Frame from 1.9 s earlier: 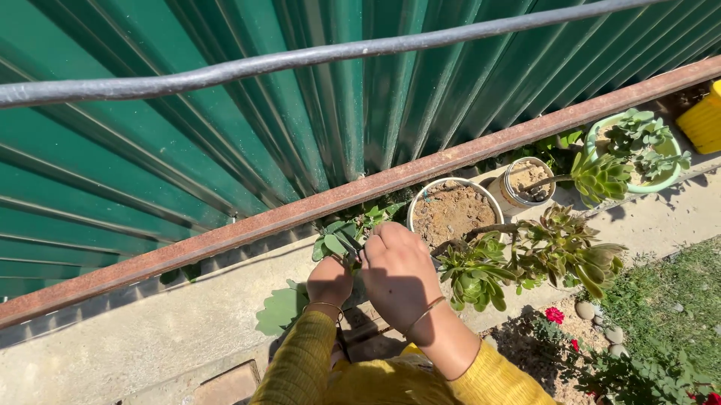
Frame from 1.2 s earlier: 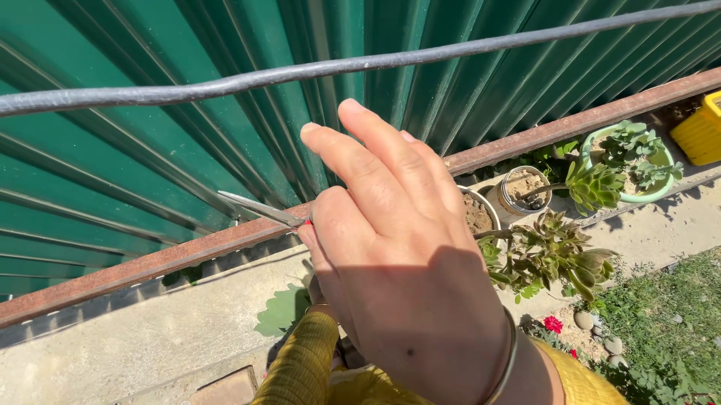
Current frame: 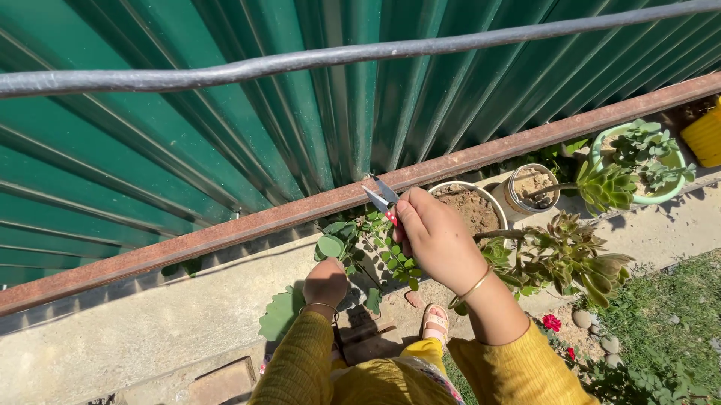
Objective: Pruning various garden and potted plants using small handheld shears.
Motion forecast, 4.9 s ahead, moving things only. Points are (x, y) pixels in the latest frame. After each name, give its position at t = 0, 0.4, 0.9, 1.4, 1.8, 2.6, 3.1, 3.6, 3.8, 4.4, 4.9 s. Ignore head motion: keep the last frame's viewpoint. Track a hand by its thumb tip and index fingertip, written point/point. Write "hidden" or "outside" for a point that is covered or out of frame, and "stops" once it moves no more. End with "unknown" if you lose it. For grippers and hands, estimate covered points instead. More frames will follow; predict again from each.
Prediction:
small red-handled shears: (386, 205) (384, 253) (366, 249) (370, 252) (375, 253) (386, 256) (397, 308) (381, 357) (394, 379) outside (479, 403)
bunch of leafy green cuttings: (286, 313) (274, 307) (277, 295) (283, 295) (302, 299) (334, 305) (329, 367) outside outside outside outside
left hand: (337, 265)/(335, 268) (330, 262)/(331, 267) (334, 260)/(332, 265) (341, 267)/(339, 271) (336, 269)/(340, 275) (338, 296)/(348, 309) (300, 335)/(308, 348) (365, 367)/(372, 367) (391, 392)/(389, 386) outside outside
right hand: (400, 206)/(404, 220) (384, 259)/(379, 266) (369, 251)/(365, 269) (375, 247)/(370, 264) (379, 249)/(374, 260) (392, 256)/(386, 271) (402, 304)/(401, 326) (379, 376)/(386, 379) (387, 402)/(397, 402) outside outside

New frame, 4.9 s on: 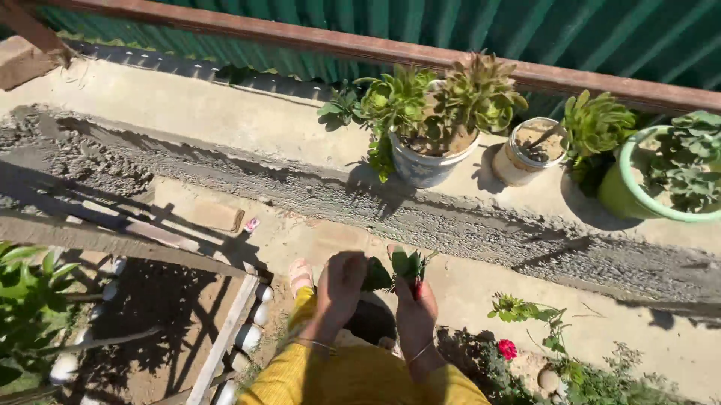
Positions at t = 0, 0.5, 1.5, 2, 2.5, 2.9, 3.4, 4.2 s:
small red-handled shears: (418, 281) (608, 369) outside outside outside outside (641, 202) hidden
round light green pot with succulent: (667, 174) (667, 174) (667, 174) outside outside outside stops
bunch of leafy green cuttings: (397, 270) (618, 332) outside stops
left hand: (362, 263)/(359, 253) (468, 300)/(466, 297) (604, 207)/(603, 199) (646, 182)/(636, 178) (669, 199)/(667, 193) (581, 158)/(566, 160) (564, 143)/(554, 150) (536, 172)/(533, 180)
right hand: (398, 277)/(400, 280) (603, 356)/(593, 354) outside/(715, 292) outside outside outside (638, 207)/(628, 208) (579, 148)/(574, 150)

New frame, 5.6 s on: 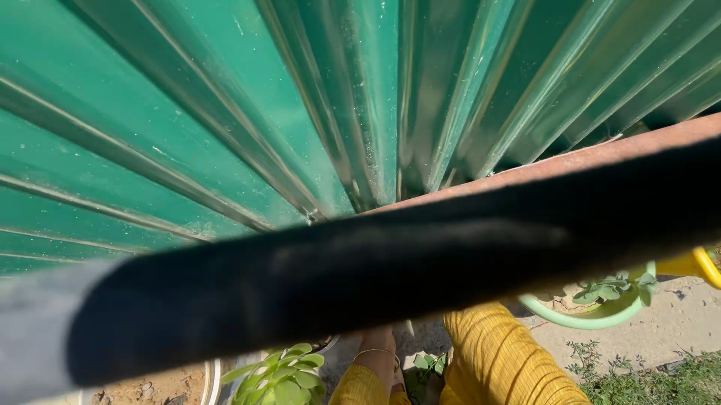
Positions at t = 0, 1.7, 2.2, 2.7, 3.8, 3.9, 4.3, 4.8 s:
left hand: (371, 299)/(373, 304) outside unknown
right hand: (394, 239)/(397, 236) outside outside outside outside outside outside outside

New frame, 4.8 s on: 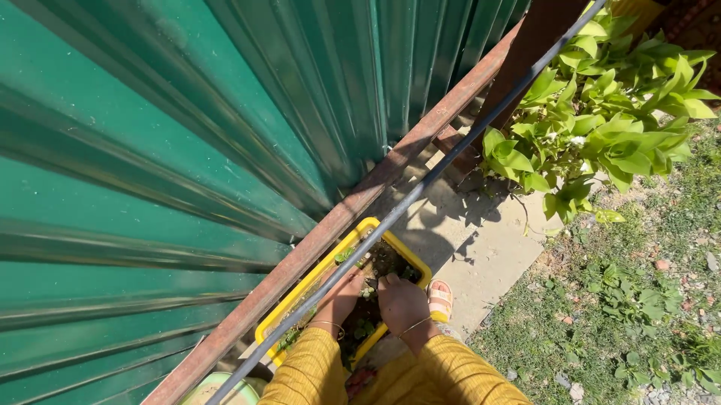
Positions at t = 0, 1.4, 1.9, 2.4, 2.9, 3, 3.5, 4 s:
small red-handled shears: hidden outside (457, 343) (566, 216) (564, 216) (544, 201) (563, 185) (548, 263)
left hand: (362, 276)/(358, 272) outside (348, 399)/(351, 398) (463, 205)/(468, 209) (515, 200)/(475, 185) (512, 181)/(480, 170) (456, 182)/(451, 182) (464, 195)/(453, 182)
right hand: (384, 297)/(384, 293) outside (473, 358)/(467, 343) (590, 225)/(573, 224) (577, 217)/(569, 216) (558, 204)/(548, 200) (565, 193)/(564, 191) (551, 267)/(545, 265)

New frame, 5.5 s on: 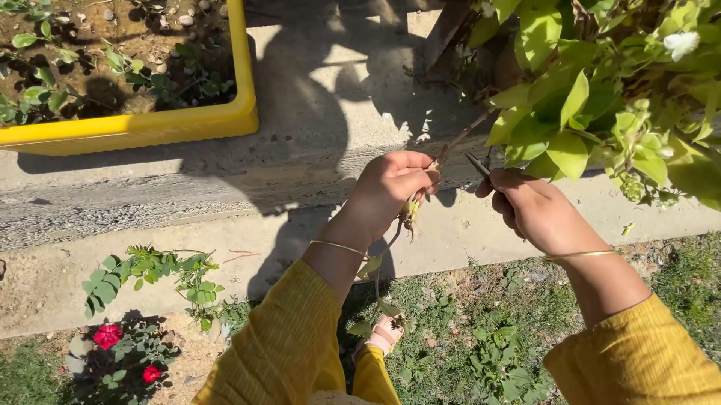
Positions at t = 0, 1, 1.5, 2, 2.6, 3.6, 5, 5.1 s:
small red-handled shears: (482, 171) (536, 220) (473, 280) (458, 296) (480, 235) (487, 176) (265, 292) (248, 306)
thin wilted trailing stem: (415, 208) (420, 254) (486, 178) (486, 178) (444, 198) (445, 180) (218, 347) (217, 339)
left hand: (430, 176)/(439, 168) (411, 280)/(410, 271) (440, 173)/(443, 166) (490, 118)/(487, 117) (445, 169)/(435, 169) (460, 135)/(450, 138) (188, 381)/(207, 393) (187, 386)/(211, 397)
right hand: (500, 174)/(482, 197) (548, 230)/(526, 246) (487, 290)/(464, 293) (469, 311)/(449, 314) (492, 227)/(455, 235) (500, 173)/(470, 189) (253, 312)/(256, 316) (234, 333)/(243, 334)

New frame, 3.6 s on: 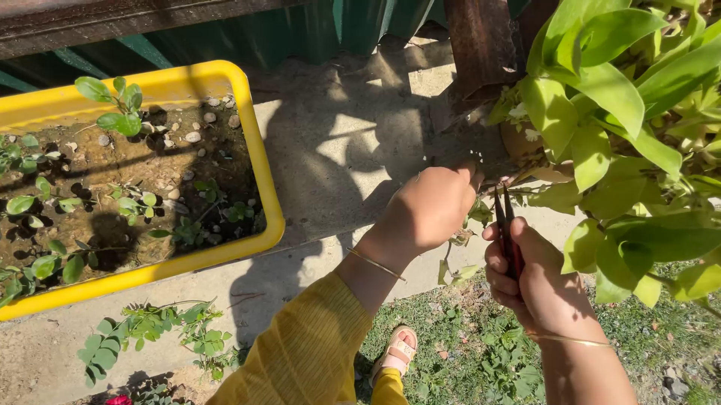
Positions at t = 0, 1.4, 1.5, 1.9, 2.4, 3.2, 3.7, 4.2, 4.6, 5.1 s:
small red-handled shears: (506, 225) (292, 356) (277, 373) (299, 358) (282, 381) (458, 379) (645, 371) outside outside outside
thin wilted trailing stem: (464, 231) outside outside (249, 342) (220, 376) (439, 379) (650, 358) hidden hidden hidden
left hand: (474, 187)/(463, 188) outside outside outside outside/(299, 400) (433, 381)/(421, 377) (676, 376)/(644, 364) unknown
right hand: (519, 221)/(491, 238) (283, 379)/(285, 381) (266, 404)/(275, 402) (282, 385)/(287, 384) (275, 393)/(279, 377) (454, 390)/(449, 368) (629, 373)/(637, 347) outside outside outside

